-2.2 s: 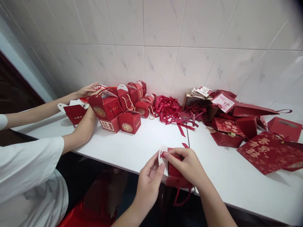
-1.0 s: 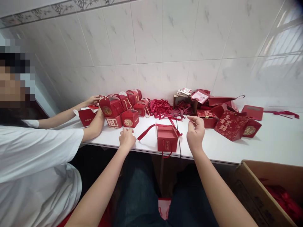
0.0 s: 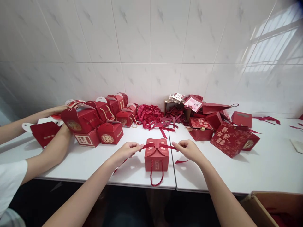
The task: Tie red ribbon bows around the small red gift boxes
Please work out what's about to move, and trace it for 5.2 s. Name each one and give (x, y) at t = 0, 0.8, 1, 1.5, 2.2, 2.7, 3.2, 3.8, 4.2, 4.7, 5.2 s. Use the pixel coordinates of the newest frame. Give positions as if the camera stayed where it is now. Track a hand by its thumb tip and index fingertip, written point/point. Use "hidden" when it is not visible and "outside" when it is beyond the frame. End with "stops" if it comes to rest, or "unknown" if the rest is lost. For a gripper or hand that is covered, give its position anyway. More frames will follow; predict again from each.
red satin ribbon: (157, 145) (156, 145) (156, 145) (157, 143) (156, 139) (155, 137) (155, 137) (154, 137) (156, 112) (159, 121) (157, 123)
left hand: (145, 145)/(140, 152) (142, 146)/(138, 150) (142, 148)/(136, 150) (135, 147)/(131, 148) (126, 135)/(128, 132) (129, 105)/(134, 107) (145, 97)/(146, 97) (150, 99)/(150, 102) (161, 106)/(156, 113) (160, 118)/(159, 125) (154, 117)/(159, 121)
right hand: (172, 142)/(180, 152) (179, 141)/(192, 148) (180, 141)/(192, 148) (184, 138)/(188, 145) (186, 136)/(184, 137) (188, 108)/(186, 112) (176, 94)/(176, 100) (168, 93)/(169, 98) (159, 107)/(158, 110) (161, 110)/(157, 114) (163, 116)/(158, 116)

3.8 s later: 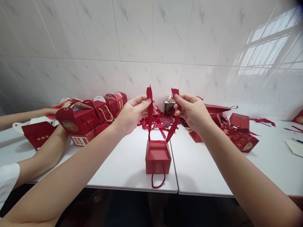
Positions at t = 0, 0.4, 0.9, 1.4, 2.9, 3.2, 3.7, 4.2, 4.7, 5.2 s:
red satin ribbon: (158, 140) (160, 114) (163, 124) (161, 125) (162, 146) (162, 147) (162, 145) (161, 146) (159, 144) (158, 147)
left hand: (155, 100)/(155, 103) (167, 108)/(161, 115) (165, 121)/(163, 128) (158, 119)/(163, 124) (163, 149)/(165, 143) (162, 149)/(165, 143) (166, 149)/(166, 142) (158, 142)/(155, 136) (153, 139)/(148, 149) (145, 144)/(141, 152)
right hand: (174, 94)/(174, 99) (164, 109)/(163, 112) (167, 112)/(162, 117) (167, 118)/(161, 118) (168, 138)/(168, 136) (171, 140)/(171, 138) (169, 134)/(169, 134) (175, 140)/(174, 142) (168, 142)/(172, 149) (174, 146)/(177, 149)

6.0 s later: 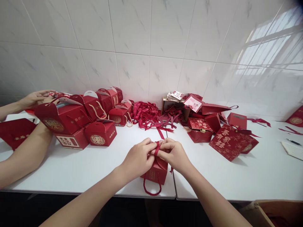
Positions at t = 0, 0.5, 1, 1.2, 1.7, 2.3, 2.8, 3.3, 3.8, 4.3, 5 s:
small red gift box with rope handle: (156, 167) (156, 165) (153, 162) (154, 163) (154, 163) (236, 98) (243, 118) stops
red satin ribbon: (158, 149) (157, 149) (154, 148) (155, 149) (154, 150) (244, 89) (250, 116) stops
small red gift box with gold emblem: (101, 133) (101, 133) (101, 133) (101, 133) (101, 133) (101, 133) (103, 133) (140, 152) (145, 151) stops
red satin ribbon: hidden hidden hidden hidden hidden hidden (160, 134) (160, 134) (160, 133) (166, 143) (183, 170)
left hand: (151, 153)/(155, 157) (155, 154)/(157, 156) (145, 139)/(145, 146) (147, 144)/(142, 152) (143, 150)/(142, 146) (96, 135)/(78, 120) (110, 137)/(96, 132) (135, 160)/(131, 143) (136, 156)/(139, 139) (135, 145)/(143, 138) (150, 140)/(153, 137)
right hand: (156, 151)/(157, 155) (160, 156)/(161, 156) (170, 150)/(173, 152) (172, 149)/(178, 146) (167, 172)/(165, 143) (263, 87)/(278, 77) (172, 170)/(173, 158) (176, 157)/(172, 154) (163, 137)/(163, 138) unknown

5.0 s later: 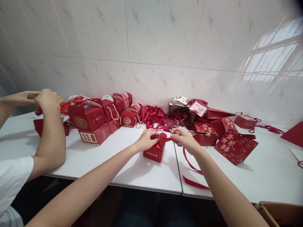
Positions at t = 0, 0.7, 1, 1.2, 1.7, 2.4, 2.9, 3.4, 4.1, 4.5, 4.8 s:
small red gift box with gold emblem: (155, 148) (155, 148) (156, 147) (156, 146) (161, 148) (164, 151) stops
red satin ribbon: (189, 164) (183, 158) (178, 150) (180, 153) (176, 148) (182, 163) (167, 138) (165, 137) (171, 135) stops
left hand: (159, 139)/(162, 137) (161, 137)/(162, 139) (158, 129)/(159, 131) (158, 127)/(158, 125) (152, 133)/(151, 134) (154, 137)/(152, 130) (131, 145)/(131, 139) (153, 137)/(151, 148) (158, 112)/(159, 113) (162, 108)/(163, 108) (165, 107)/(164, 106)
right hand: (170, 137)/(172, 134) (166, 134)/(169, 133) (164, 132)/(164, 130) (166, 125)/(165, 127) (169, 127)/(167, 131) (161, 136)/(160, 140) (182, 142)/(179, 146) (182, 139)/(180, 142) (188, 115)/(187, 114) (186, 109)/(186, 110) (181, 110)/(181, 109)

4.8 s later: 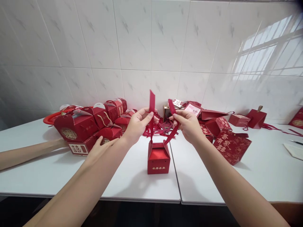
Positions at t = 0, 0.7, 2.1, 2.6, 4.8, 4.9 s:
small red gift box with gold emblem: (159, 159) (159, 159) (158, 158) (161, 176) hidden (242, 121)
red satin ribbon: (165, 140) (162, 131) (158, 149) (162, 156) hidden (241, 115)
left hand: (155, 113)/(155, 112) (152, 121)/(151, 116) (143, 148)/(141, 153) (158, 155)/(161, 161) (144, 143)/(141, 133) (142, 138)/(138, 129)
right hand: (172, 115)/(172, 113) (165, 126)/(160, 129) (172, 150)/(174, 150) (163, 155)/(162, 160) unknown

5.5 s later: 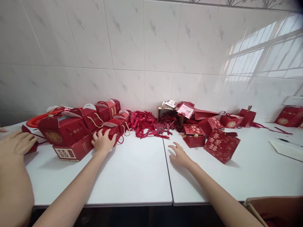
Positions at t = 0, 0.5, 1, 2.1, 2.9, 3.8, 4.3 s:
red gift box with gold emblem and cord: (109, 133) (146, 162) (146, 167) (146, 169) (145, 171) (147, 168) (145, 166)
red satin ribbon: (160, 136) (160, 136) (180, 156) (174, 171) (169, 168) (168, 147) (159, 155)
left hand: (116, 133)/(110, 129) (140, 170)/(147, 156) (144, 167)/(151, 150) (155, 152)/(158, 152) (154, 154)/(156, 154) (145, 161)/(153, 149) (144, 155)/(145, 143)
right hand: (172, 155)/(169, 146) (164, 137)/(166, 137) (229, 109)/(221, 117) (160, 147)/(162, 143) (155, 151)/(158, 148) (202, 126)/(198, 127) (162, 138)/(165, 141)

